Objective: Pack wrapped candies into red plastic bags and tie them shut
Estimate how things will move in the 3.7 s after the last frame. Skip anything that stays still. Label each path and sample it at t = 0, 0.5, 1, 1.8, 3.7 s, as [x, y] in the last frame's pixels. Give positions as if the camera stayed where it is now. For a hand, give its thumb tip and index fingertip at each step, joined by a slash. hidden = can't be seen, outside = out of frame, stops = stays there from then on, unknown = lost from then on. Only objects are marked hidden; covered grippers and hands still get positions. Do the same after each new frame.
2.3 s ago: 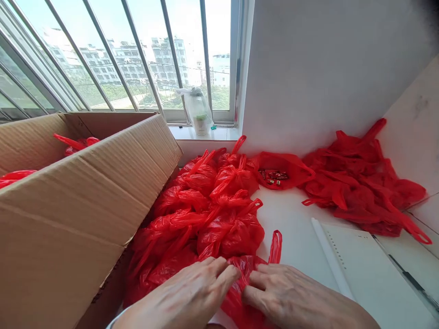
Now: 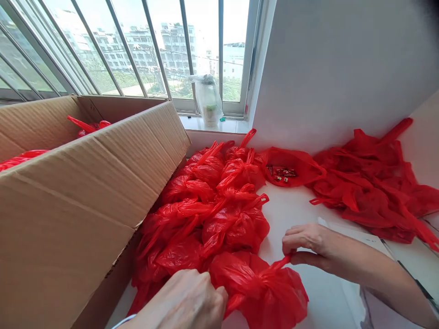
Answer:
red plastic bag of candies: [259, 291] [244, 290] [217, 290] [224, 291] [241, 252]
right hand: [287, 258]/[296, 272] [275, 320]/[250, 269] [232, 287]/[227, 281] [256, 273]/[245, 280] [259, 279]/[242, 248]

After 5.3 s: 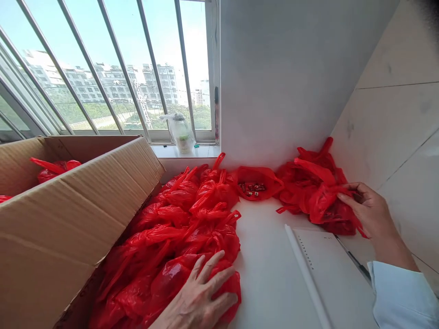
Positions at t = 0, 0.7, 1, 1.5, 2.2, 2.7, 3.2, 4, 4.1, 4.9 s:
red plastic bag of candies: [193, 288] [186, 281] stops
red plastic bag of candies: hidden [253, 277] [252, 285] [249, 271] [259, 284] [251, 269] [252, 280] [257, 272] [258, 267] [273, 266]
left hand: [222, 312]/[237, 308] [249, 260]/[243, 262] [257, 272]/[251, 261] [247, 256]/[252, 257] [259, 276]/[260, 263] [233, 245]/[233, 248] [247, 264]/[253, 264] [241, 260]/[243, 260] [237, 248]/[234, 251] [233, 292]/[234, 295]

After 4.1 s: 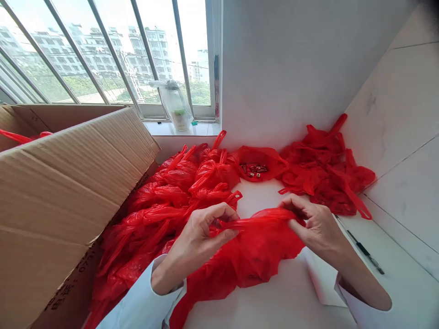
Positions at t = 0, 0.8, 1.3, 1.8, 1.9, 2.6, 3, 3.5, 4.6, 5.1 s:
red plastic bag of candies: [261, 247] [280, 248] [278, 257] [280, 280] [287, 273] [275, 236] [274, 238] [263, 237] [262, 229] [257, 230]
red and white cartoon candy packet: hidden [267, 242] [271, 258] [267, 255] [268, 253] [263, 240] [256, 231] stops
left hand: [238, 228]/[236, 231] [235, 275]/[237, 278] outside unknown
right hand: [288, 219]/[279, 215] [350, 193]/[370, 173] [310, 258]/[291, 264] outside/[284, 233] [302, 326]/[271, 231] [303, 255]/[285, 208] [303, 262]/[284, 215] unknown

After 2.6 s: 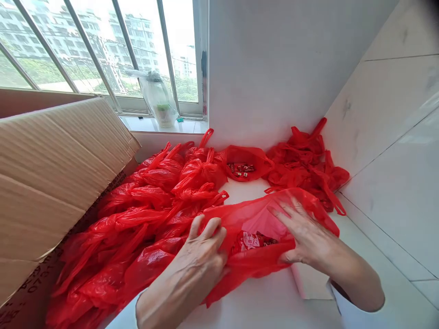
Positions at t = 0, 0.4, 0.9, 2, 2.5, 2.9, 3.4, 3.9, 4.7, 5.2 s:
red plastic bag of candies: [259, 238] [259, 240] [248, 240] [247, 231] [243, 232] [246, 235] [247, 238] [247, 245] stops
red and white cartoon candy packet: [248, 242] [241, 234] [241, 234] [241, 234] [241, 234] [239, 236] [262, 214] [243, 222] [241, 225] [239, 224]
left hand: [222, 259]/[217, 272] [227, 251]/[213, 263] [202, 263]/[216, 243] [227, 247]/[241, 227] [223, 255]/[225, 215] [225, 253]/[230, 236] [233, 248]/[237, 226] [235, 224]/[233, 224] [232, 224]/[214, 238] [233, 222]/[229, 232]

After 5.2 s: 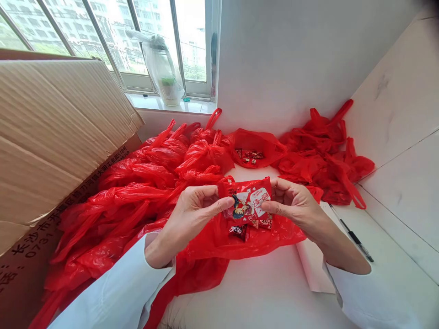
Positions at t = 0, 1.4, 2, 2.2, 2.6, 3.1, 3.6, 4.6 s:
red plastic bag of candies: [255, 227] [265, 222] [266, 223] [265, 224] [261, 221] stops
red and white cartoon candy packet: [247, 201] [242, 208] [239, 221] [230, 212] [226, 204] stops
left hand: [238, 200]/[234, 212] [234, 212]/[225, 214] [229, 220]/[228, 223] [222, 217]/[223, 219] [218, 209]/[219, 209] [214, 211]/[219, 206] [215, 211]/[219, 209] [219, 211]/[218, 209]
right hand: [261, 205]/[257, 192] [286, 228]/[295, 231] [294, 236]/[292, 227] [287, 232]/[282, 226] [266, 217]/[259, 219] [266, 212]/[262, 214] [270, 212]/[273, 213] [278, 209]/[264, 204]

